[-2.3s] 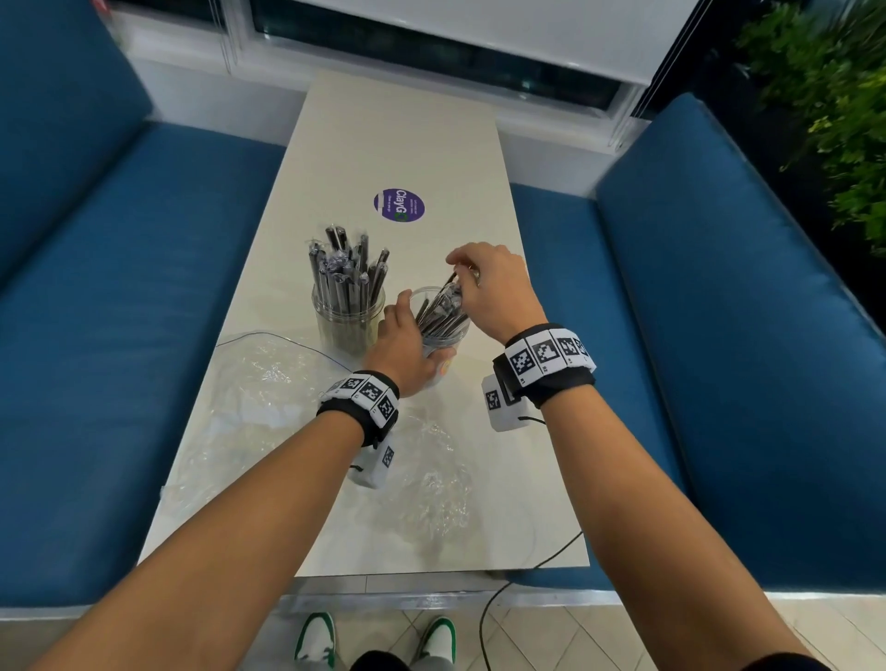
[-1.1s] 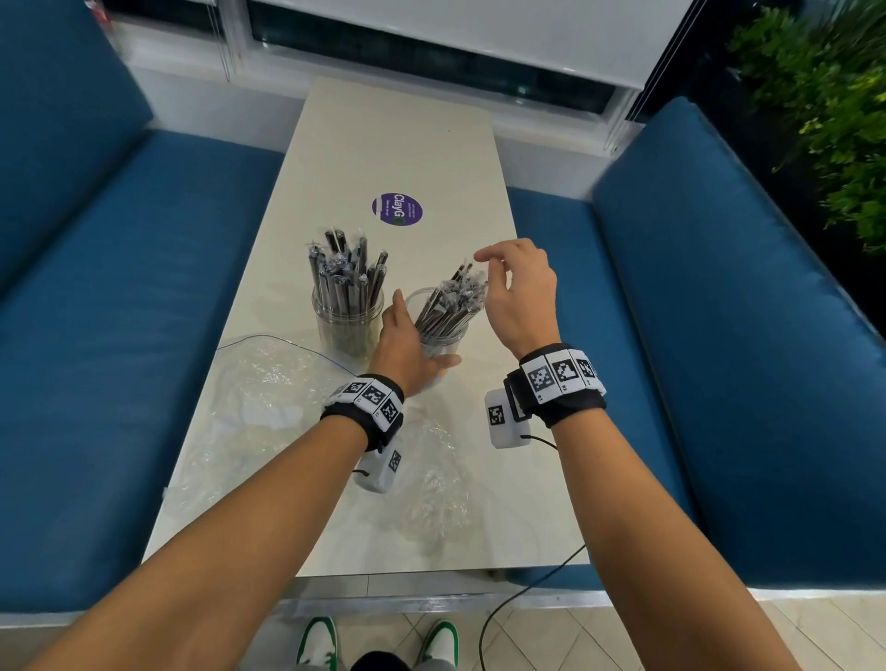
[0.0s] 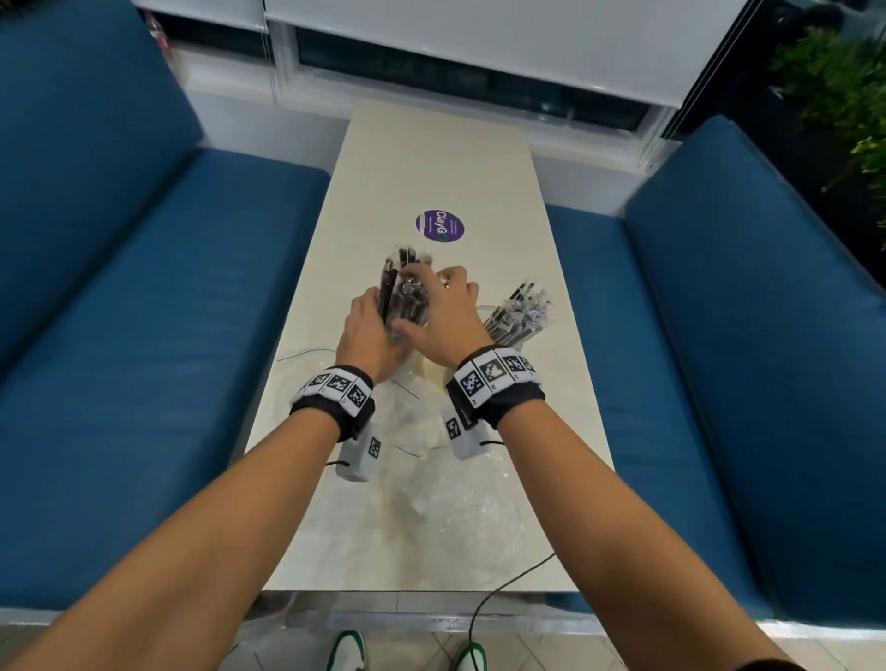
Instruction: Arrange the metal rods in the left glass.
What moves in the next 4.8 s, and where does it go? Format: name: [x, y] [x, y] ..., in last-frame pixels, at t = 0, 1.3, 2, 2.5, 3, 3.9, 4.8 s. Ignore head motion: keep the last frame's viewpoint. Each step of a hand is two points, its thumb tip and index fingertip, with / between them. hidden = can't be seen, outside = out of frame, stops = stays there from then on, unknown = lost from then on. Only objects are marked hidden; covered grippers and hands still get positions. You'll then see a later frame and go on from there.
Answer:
bunch of wrapped metal rods: [403, 293] [406, 301] [399, 303] [400, 297] [404, 315] [400, 304] [411, 301]
right hand: [396, 321]/[405, 276] [408, 234]/[399, 225] [396, 308]/[389, 281] [379, 303]/[385, 251] [399, 268]/[393, 284] [391, 331]/[385, 275] [414, 280]/[416, 255]

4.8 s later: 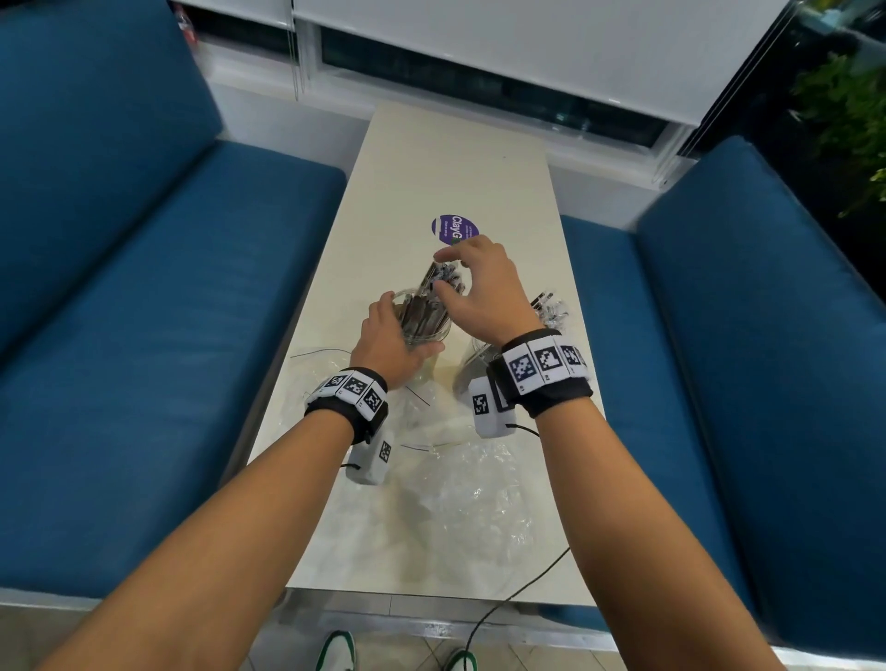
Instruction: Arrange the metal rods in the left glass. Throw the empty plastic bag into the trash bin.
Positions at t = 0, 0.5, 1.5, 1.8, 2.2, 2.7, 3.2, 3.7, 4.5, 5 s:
thin clear plastic bag: [473, 502] [473, 502] [473, 502] [494, 495] [558, 485] [508, 477] [505, 445] [447, 454] [409, 468] [372, 447]
clear zip plastic bag: [298, 387] [298, 387] [298, 387] [298, 387] [298, 387] [298, 387] [298, 387] [377, 475] [389, 429] [372, 414]
left hand: [441, 344]/[390, 299] [440, 347]/[392, 301] [445, 454]/[448, 455] [451, 460]/[455, 454] [528, 453]/[520, 426] [482, 420]/[464, 415] [353, 416]/[358, 402] [359, 456]/[384, 439] [393, 430]/[395, 404] [367, 421]/[360, 411]
right hand: [436, 284]/[439, 259] [433, 296]/[437, 300] [457, 506]/[465, 461] [513, 482]/[502, 467] [509, 463]/[492, 458] [468, 452]/[477, 418] [485, 421]/[500, 397] [418, 428]/[425, 421] [407, 441]/[404, 421] [389, 460]/[390, 457]

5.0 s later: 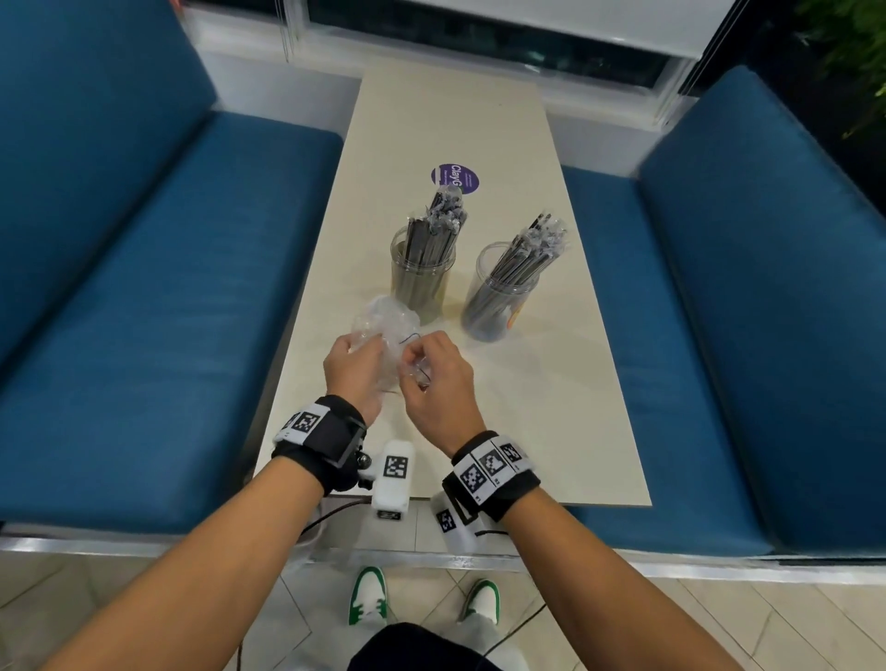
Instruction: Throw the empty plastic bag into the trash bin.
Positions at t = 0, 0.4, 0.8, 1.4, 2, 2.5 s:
thin clear plastic bag: [389, 338] [362, 358] [295, 460] hidden hidden hidden
clear zip plastic bag: [386, 332] [360, 357] [299, 467] hidden hidden hidden
left hand: [382, 341]/[375, 335] [372, 349]/[362, 334] [292, 463]/[286, 440] unknown
right hand: [405, 371]/[405, 365] [399, 398]/[387, 382] [420, 496]/[415, 497] unknown

